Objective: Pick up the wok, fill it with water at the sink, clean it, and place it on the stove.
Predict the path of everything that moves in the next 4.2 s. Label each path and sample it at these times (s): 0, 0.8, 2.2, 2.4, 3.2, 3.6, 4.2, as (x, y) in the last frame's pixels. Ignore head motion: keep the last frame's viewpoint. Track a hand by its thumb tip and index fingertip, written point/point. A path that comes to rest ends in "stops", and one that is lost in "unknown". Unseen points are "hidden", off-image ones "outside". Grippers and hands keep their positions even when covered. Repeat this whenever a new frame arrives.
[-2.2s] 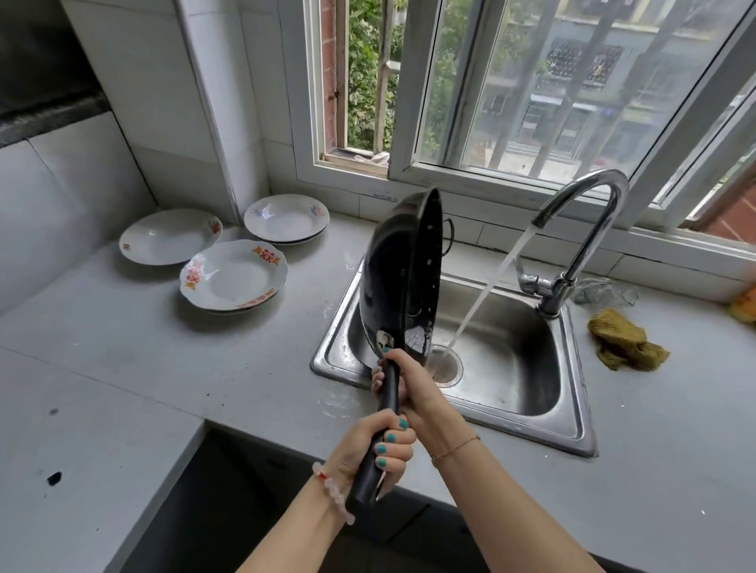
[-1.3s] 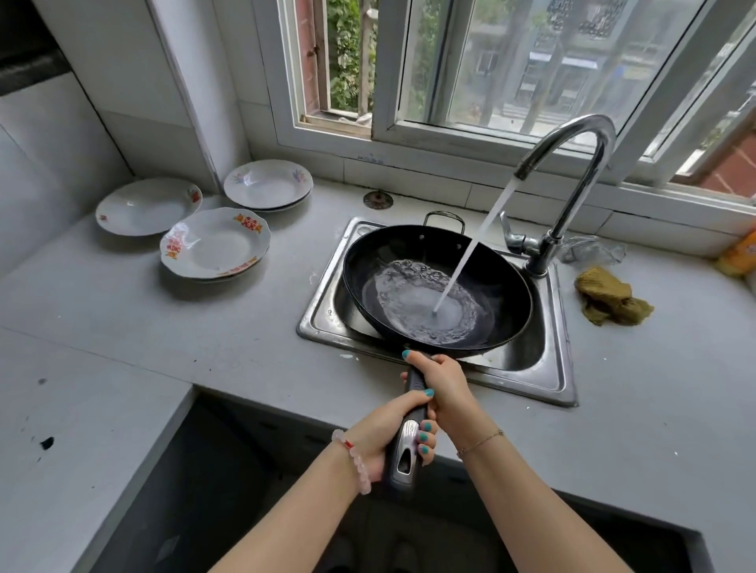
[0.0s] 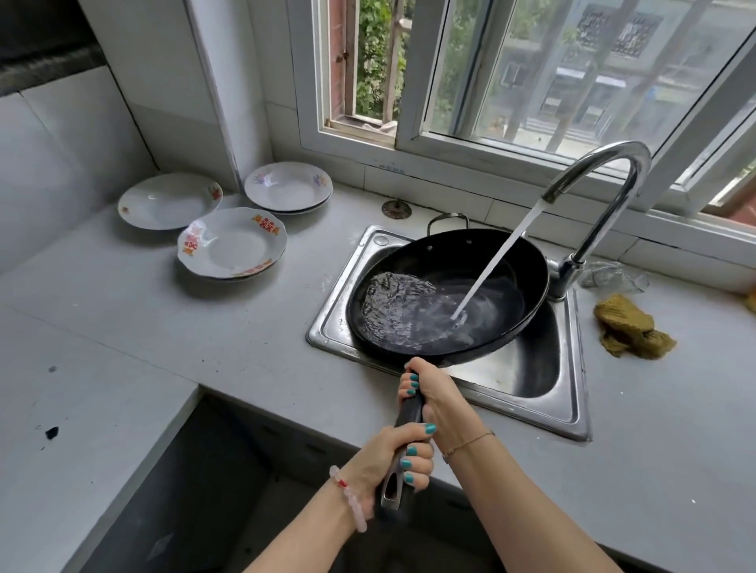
chrome faucet lever: (531, 255) (531, 255) (525, 232) (537, 233) (542, 252) stops
left hand: (436, 428)/(423, 441) (432, 466)/(428, 463) (444, 400)/(438, 404) (443, 399)/(435, 407) (448, 419)/(442, 434) (448, 420)/(440, 442) (414, 413)/(421, 451)
right hand: (399, 370)/(418, 371) (392, 381)/(416, 390) (517, 261)/(511, 233) (524, 260)/(524, 233) (477, 391)/(470, 391) (413, 373)/(413, 377) (398, 385)/(410, 391)

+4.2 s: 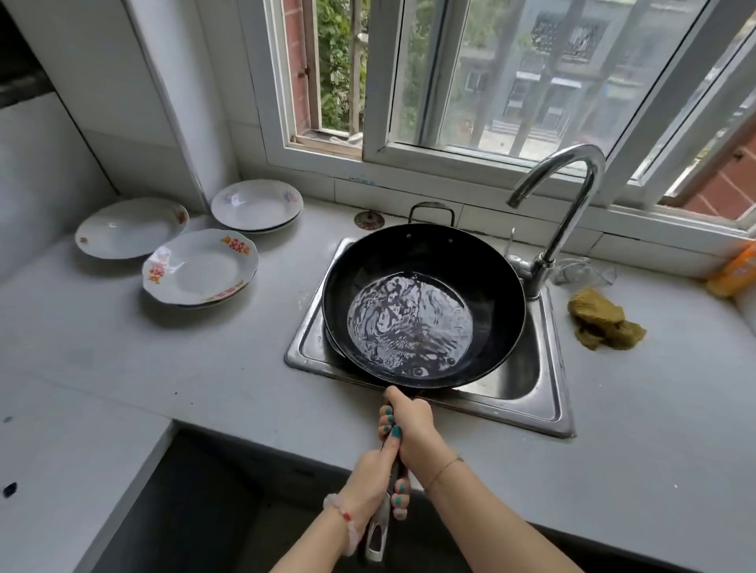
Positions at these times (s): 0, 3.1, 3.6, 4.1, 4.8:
black wok with long handle: (423, 307) (410, 200) (354, 234) (380, 260) (377, 366)
left hand: (398, 428)/(409, 467) (342, 364)/(318, 381) (365, 396)/(378, 436) (394, 429)/(408, 474) outside
right hand: (381, 400)/(393, 405) (311, 307)/(342, 327) (323, 350)/(349, 358) (345, 375)/(374, 386) (317, 457)/(330, 488)

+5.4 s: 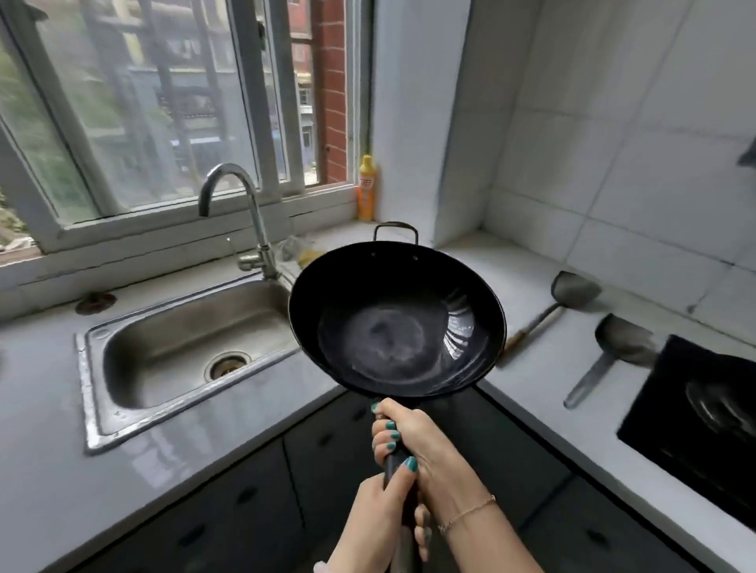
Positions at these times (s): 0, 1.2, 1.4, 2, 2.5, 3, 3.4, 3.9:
black wok with long handle: (397, 320) outside hidden hidden hidden hidden hidden hidden
left hand: (414, 463)/(420, 505) outside unknown
right hand: (369, 410)/(393, 421) outside unknown

